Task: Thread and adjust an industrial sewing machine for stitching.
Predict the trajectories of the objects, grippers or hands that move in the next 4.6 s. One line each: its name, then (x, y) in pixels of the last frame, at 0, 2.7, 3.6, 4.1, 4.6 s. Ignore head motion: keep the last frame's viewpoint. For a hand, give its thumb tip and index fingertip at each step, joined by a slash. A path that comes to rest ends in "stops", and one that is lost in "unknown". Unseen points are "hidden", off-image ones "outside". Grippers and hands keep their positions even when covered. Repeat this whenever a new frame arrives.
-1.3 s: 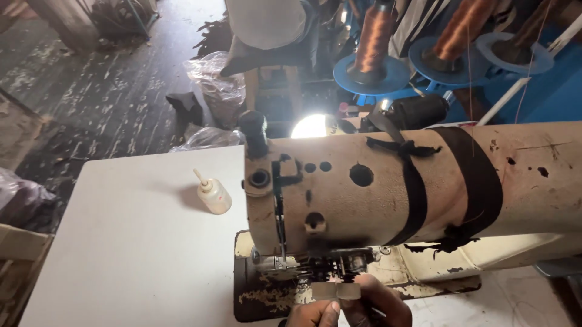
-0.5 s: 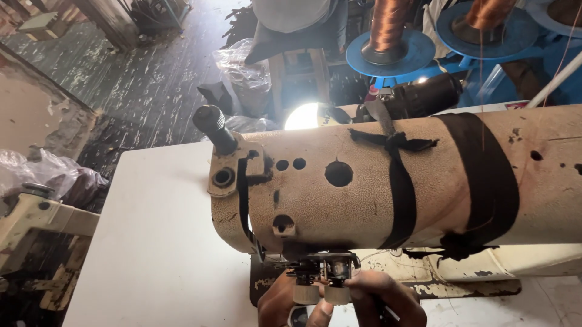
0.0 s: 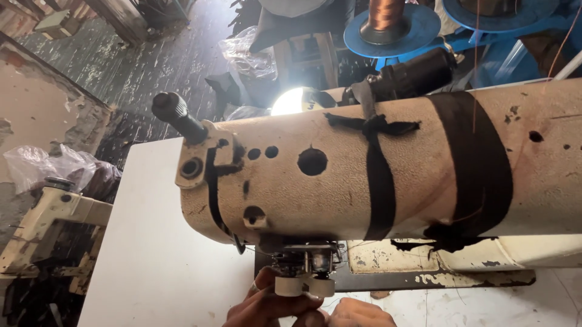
red-handled scissors: hidden (426, 314) hidden hidden (356, 311)
left hand: (318, 299)/(307, 291) (348, 291)/(345, 277) (341, 291)/(336, 275) (338, 291)/(334, 277) (336, 295)/(336, 286)
right hand: (330, 311)/(331, 306) (375, 278)/(383, 260) unknown

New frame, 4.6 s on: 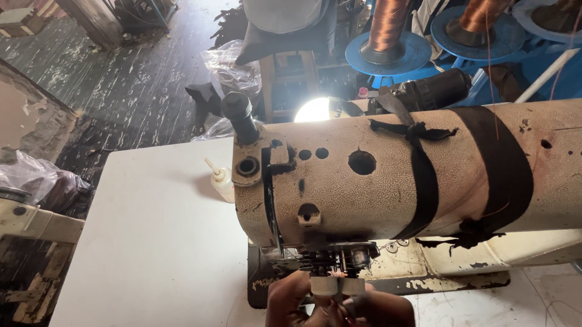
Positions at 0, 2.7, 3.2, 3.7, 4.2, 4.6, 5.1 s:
red-handled scissors: (342, 312) hidden hidden hidden hidden (418, 279) (389, 286)
left hand: (332, 292)/(330, 284) (349, 299)/(340, 284) (335, 284)/(331, 276) (333, 286)/(329, 275) (332, 286)/(330, 275) (332, 288)/(330, 278) (337, 289)/(332, 280)

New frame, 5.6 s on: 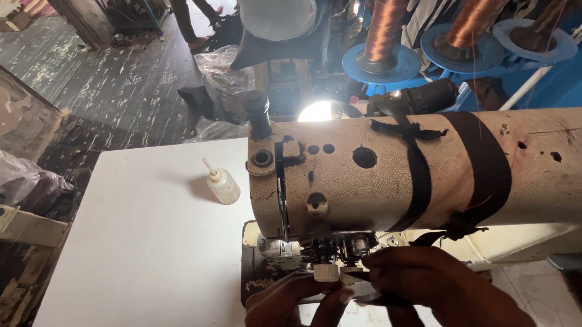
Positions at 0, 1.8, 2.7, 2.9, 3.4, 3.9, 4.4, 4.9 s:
red-handled scissors: (377, 292) hidden (377, 290) (384, 288) (381, 283) (378, 278) (375, 273) (378, 294)
left hand: (342, 287)/(332, 274) (337, 278)/(335, 260) (306, 259)/(309, 258) (311, 262)/(312, 257) (325, 258)/(327, 247) (317, 263)/(316, 254) (319, 254)/(313, 265) (310, 262)/(308, 253)

